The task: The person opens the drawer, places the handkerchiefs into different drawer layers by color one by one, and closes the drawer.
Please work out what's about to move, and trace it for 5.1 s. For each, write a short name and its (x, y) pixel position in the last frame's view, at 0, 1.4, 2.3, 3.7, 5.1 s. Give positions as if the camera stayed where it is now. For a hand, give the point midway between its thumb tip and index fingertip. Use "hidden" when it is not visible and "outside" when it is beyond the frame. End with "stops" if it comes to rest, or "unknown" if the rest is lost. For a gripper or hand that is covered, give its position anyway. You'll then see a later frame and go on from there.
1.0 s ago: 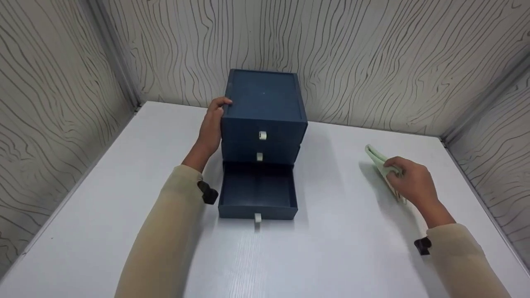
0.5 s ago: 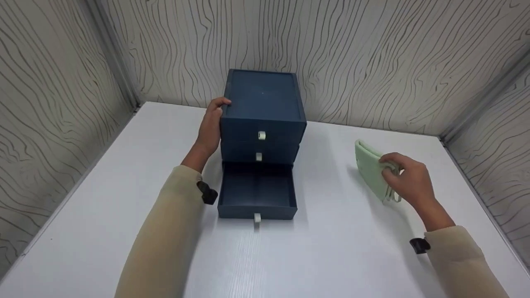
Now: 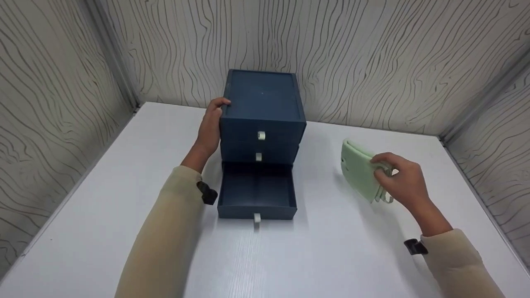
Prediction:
folded light green handkerchief: (364, 171) (314, 171) (260, 171) (247, 178) (253, 180)
right hand: (383, 174) (338, 178) (284, 178) (264, 189) (264, 202)

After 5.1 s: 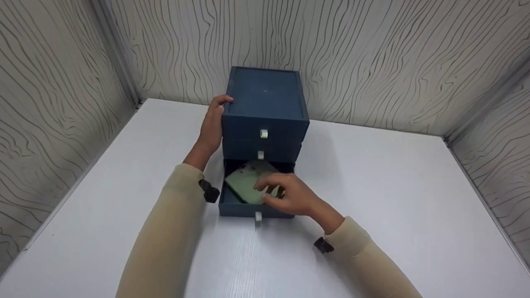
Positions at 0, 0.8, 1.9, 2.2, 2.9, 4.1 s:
dark blue drawer with white pull tab: (258, 195) (258, 195) (258, 195) (258, 193) (258, 180) (256, 167)
right hand: (266, 201) (263, 231) (262, 229) (263, 224) (263, 206) (263, 187)

